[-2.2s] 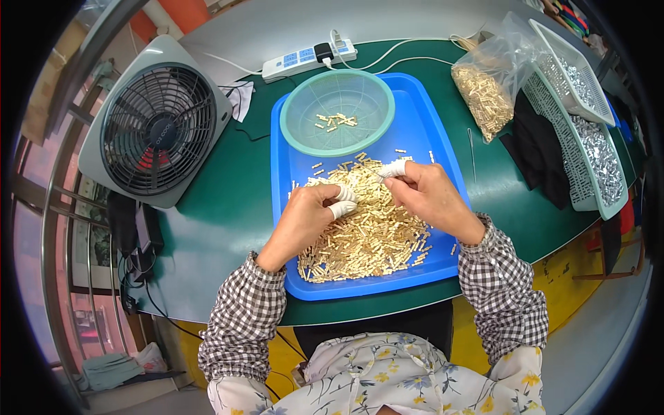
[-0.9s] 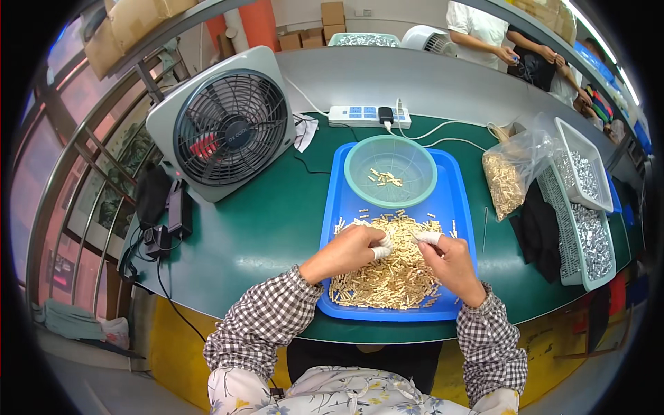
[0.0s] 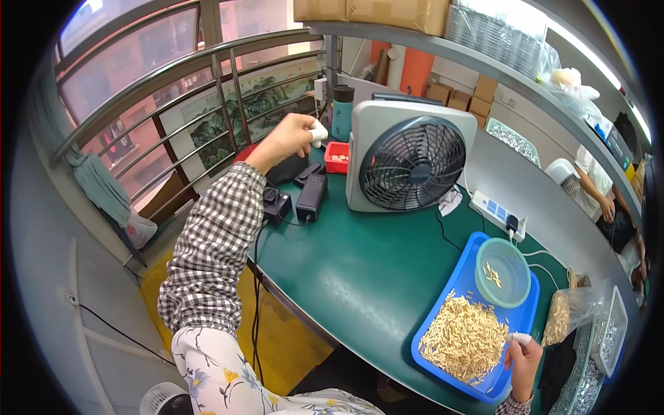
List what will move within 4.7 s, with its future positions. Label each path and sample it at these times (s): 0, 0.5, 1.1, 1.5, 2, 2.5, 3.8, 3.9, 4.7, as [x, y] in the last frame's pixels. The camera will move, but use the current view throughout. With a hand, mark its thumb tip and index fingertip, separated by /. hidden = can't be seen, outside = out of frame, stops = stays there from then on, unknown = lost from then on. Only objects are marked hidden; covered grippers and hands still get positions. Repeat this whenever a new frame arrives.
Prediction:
left hand: [323, 137]/[325, 140] [346, 155]/[349, 152] [356, 163]/[357, 163] [353, 155]/[357, 155] [328, 134]/[332, 132] [388, 212]/[388, 211] [491, 324]/[490, 326] [491, 325]/[490, 327] [493, 342]/[497, 338]
right hand: [513, 341]/[508, 341] [507, 327]/[501, 325] [504, 335]/[498, 344] [504, 337]/[499, 343] [507, 349]/[501, 355] [522, 381]/[521, 382] [491, 334]/[497, 318] stops

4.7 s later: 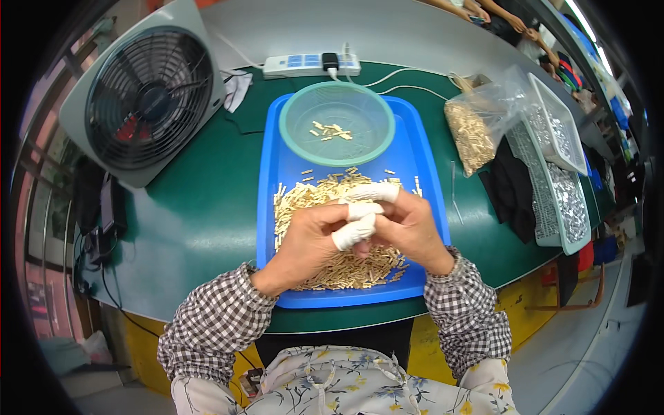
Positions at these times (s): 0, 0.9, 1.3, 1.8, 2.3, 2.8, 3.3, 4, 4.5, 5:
left hand: [364, 227]/[372, 215] [334, 208]/[338, 201] [340, 216]/[345, 203] [351, 236]/[354, 210] [366, 260]/[370, 226] [380, 253]/[386, 227] [356, 195]/[366, 173] [352, 193]/[367, 188] [348, 188]/[357, 172] [349, 199]/[354, 179]
right hand: [361, 220]/[351, 193] [351, 218]/[344, 200] [352, 216]/[345, 192] [353, 221]/[350, 178] [340, 235]/[345, 175] [352, 229]/[342, 181] [445, 183]/[398, 148] [387, 233]/[377, 174] [376, 215]/[378, 168] [368, 220]/[374, 155]

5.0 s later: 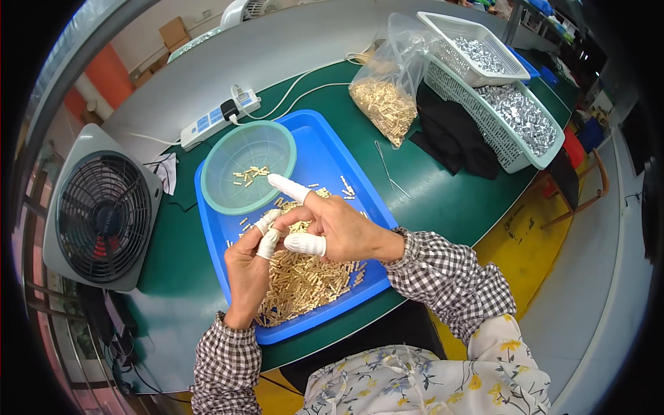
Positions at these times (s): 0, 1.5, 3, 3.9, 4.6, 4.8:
left hand: [276, 232]/[275, 212] [270, 232]/[270, 215] [268, 231]/[296, 245] [291, 248]/[301, 251] [244, 248]/[254, 248] [255, 249]/[261, 249]
right hand: [289, 247]/[274, 186] [290, 263]/[270, 196] [304, 288]/[272, 271] [400, 191]/[401, 186] [403, 187]/[406, 188] [411, 182]/[411, 182]

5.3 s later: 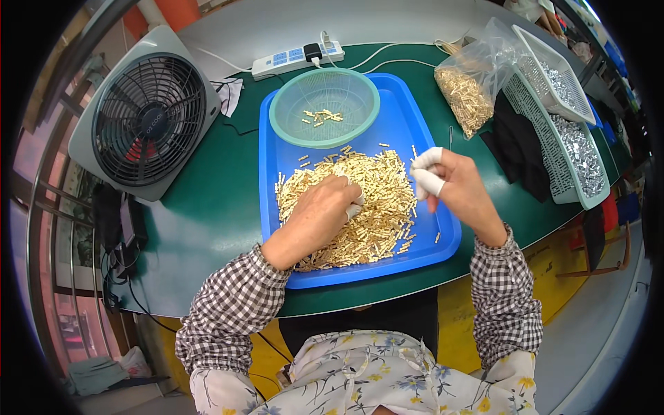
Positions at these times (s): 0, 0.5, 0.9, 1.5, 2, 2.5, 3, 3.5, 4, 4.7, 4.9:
left hand: [354, 210]/[355, 200] [329, 173]/[335, 172] [325, 173]/[333, 173] [329, 173]/[335, 172] [337, 173]/[342, 170] [351, 215]/[349, 204] [321, 171]/[330, 170] [323, 171]/[332, 170] [330, 174]/[336, 171] [338, 179]/[341, 170] [339, 180]/[343, 174]
right hand: [417, 174]/[416, 175] [366, 181]/[366, 177] [366, 190]/[361, 182] [368, 189]/[362, 179] [364, 192]/[356, 180] [372, 171]/[363, 161] [365, 186]/[359, 177] [361, 193]/[355, 182] [364, 194]/[359, 186] [366, 189]/[354, 168] [366, 187]/[354, 167]

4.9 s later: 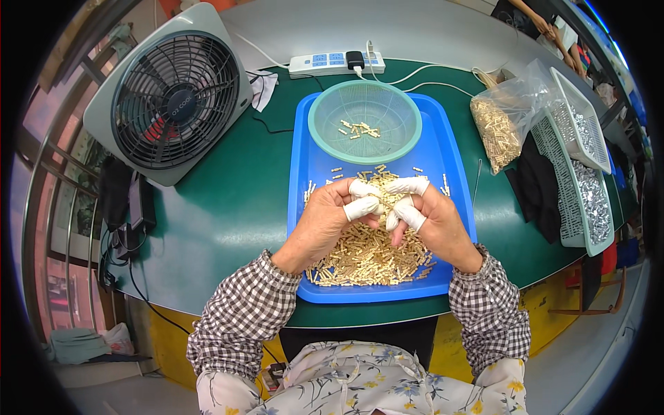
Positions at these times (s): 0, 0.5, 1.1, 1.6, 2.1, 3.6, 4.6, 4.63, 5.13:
thin metal pin tool: [385, 195] [406, 155] [376, 127] [377, 186] hidden hidden hidden hidden [381, 193]
small brass tube: [382, 194] [396, 149] [369, 126] hidden hidden hidden hidden hidden hidden
left hand: [374, 201]/[377, 194] [365, 192]/[368, 181] [374, 237]/[375, 228] [356, 187]/[362, 190] [349, 181]/[357, 181] [363, 209]/[363, 198] [365, 220]/[364, 213] [365, 220]/[365, 213] [350, 182]/[355, 180]
right hand: [399, 211]/[389, 189] [419, 156]/[409, 154] [391, 132]/[384, 130] [395, 192]/[386, 184] [396, 201]/[392, 193] [399, 197]/[390, 185] unknown

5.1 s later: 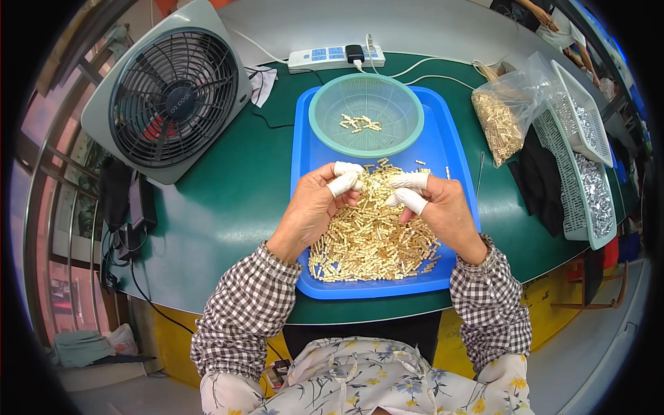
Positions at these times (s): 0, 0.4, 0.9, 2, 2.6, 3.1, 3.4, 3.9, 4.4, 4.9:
thin metal pin tool: [384, 186] [377, 189] [380, 187] [368, 191] [379, 173] [404, 126] [398, 144] [386, 182] [382, 186] [380, 189]
small brass tube: hidden [364, 185] [365, 182] [359, 184] [373, 167] [398, 121] hidden hidden hidden hidden
left hand: [352, 175]/[357, 173] [353, 176]/[361, 173] [358, 179]/[364, 176] [356, 192]/[351, 174] [357, 229]/[358, 217] [364, 217]/[361, 210] [370, 216]/[365, 210] [347, 174]/[351, 171] [353, 182]/[356, 176] [356, 185]/[359, 180]
right hand: [401, 195]/[391, 184] [398, 200]/[388, 192] [399, 200]/[389, 192] [385, 208]/[373, 206] [391, 191]/[381, 181] [413, 131]/[404, 127] [404, 112]/[400, 111] [401, 193]/[393, 186] [400, 199]/[395, 191] [399, 201]/[394, 191]

